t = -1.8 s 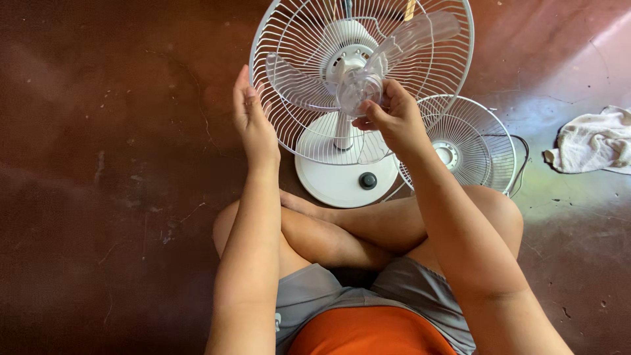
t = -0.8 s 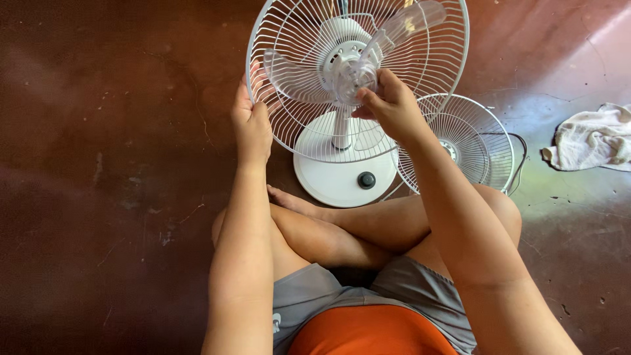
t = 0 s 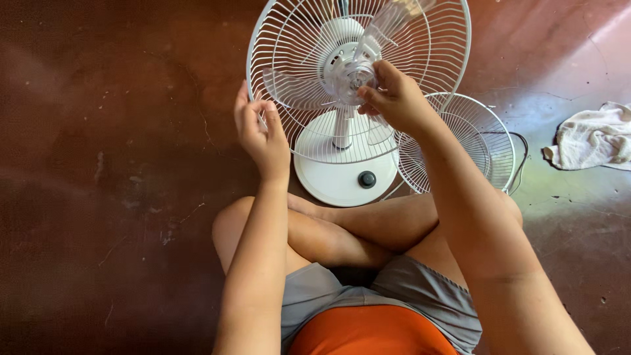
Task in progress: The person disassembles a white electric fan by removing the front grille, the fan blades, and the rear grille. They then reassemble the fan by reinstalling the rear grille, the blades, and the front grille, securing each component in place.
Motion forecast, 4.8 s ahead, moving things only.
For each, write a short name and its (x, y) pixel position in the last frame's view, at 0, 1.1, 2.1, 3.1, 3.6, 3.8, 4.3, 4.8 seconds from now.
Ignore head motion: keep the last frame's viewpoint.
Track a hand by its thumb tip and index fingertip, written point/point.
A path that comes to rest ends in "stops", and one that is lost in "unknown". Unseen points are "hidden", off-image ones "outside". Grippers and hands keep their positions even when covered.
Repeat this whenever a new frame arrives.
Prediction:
black blade lock cap: (366, 178) (367, 175) (362, 175) (355, 87) stops
left hand: (271, 103)/(270, 104) (282, 101)/(281, 99) stops
right hand: (360, 89)/(364, 77) (342, 190)/(350, 183) (358, 183)/(355, 179) (348, 103)/(355, 82) (352, 102)/(367, 81) (358, 106)/(354, 83) (351, 109)/(352, 77) (368, 102)/(348, 94)

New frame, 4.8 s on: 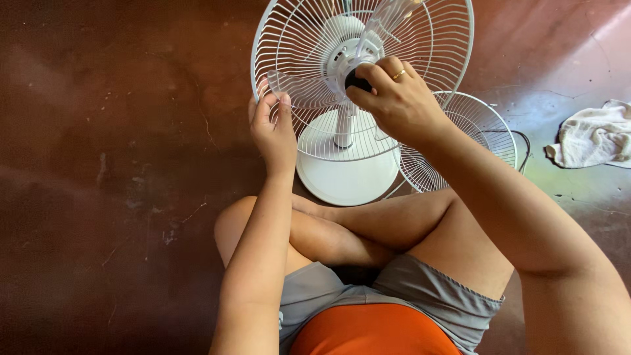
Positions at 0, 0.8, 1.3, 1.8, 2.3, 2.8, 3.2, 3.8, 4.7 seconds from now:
right hand: (370, 100)/(350, 92) (360, 100)/(351, 89) (353, 101)/(382, 77) (365, 95)/(350, 89) (356, 102)/(367, 75) (357, 101)/(359, 74) (359, 101)/(366, 77) (352, 102)/(380, 78) (354, 103)/(376, 74)

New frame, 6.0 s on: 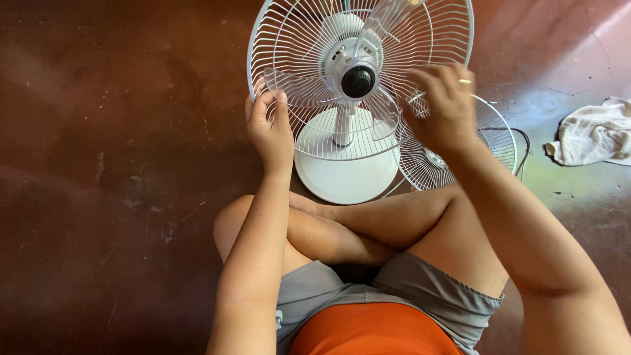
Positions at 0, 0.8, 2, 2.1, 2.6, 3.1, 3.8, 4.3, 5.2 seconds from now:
white front grille with logo disc: (451, 147) (451, 147) (576, 94) (588, 90) (594, 78) (555, 86) (372, 148) (374, 108) (363, 92)
left hand: (283, 96)/(283, 95) (283, 95)/(283, 95) (281, 99)/(281, 97) (282, 98)/(282, 97) (281, 100)/(278, 92) (254, 112)/(240, 91) (235, 140)/(252, 155) (230, 120)/(251, 135) (236, 111)/(254, 125)
right hand: (399, 98)/(410, 71) (476, 195)/(471, 186) (599, 137)/(594, 135) (607, 137)/(600, 137) outside/(619, 148) (629, 139)/(611, 162) (520, 88)/(500, 98) (477, 69)/(513, 8) (446, 43)/outside

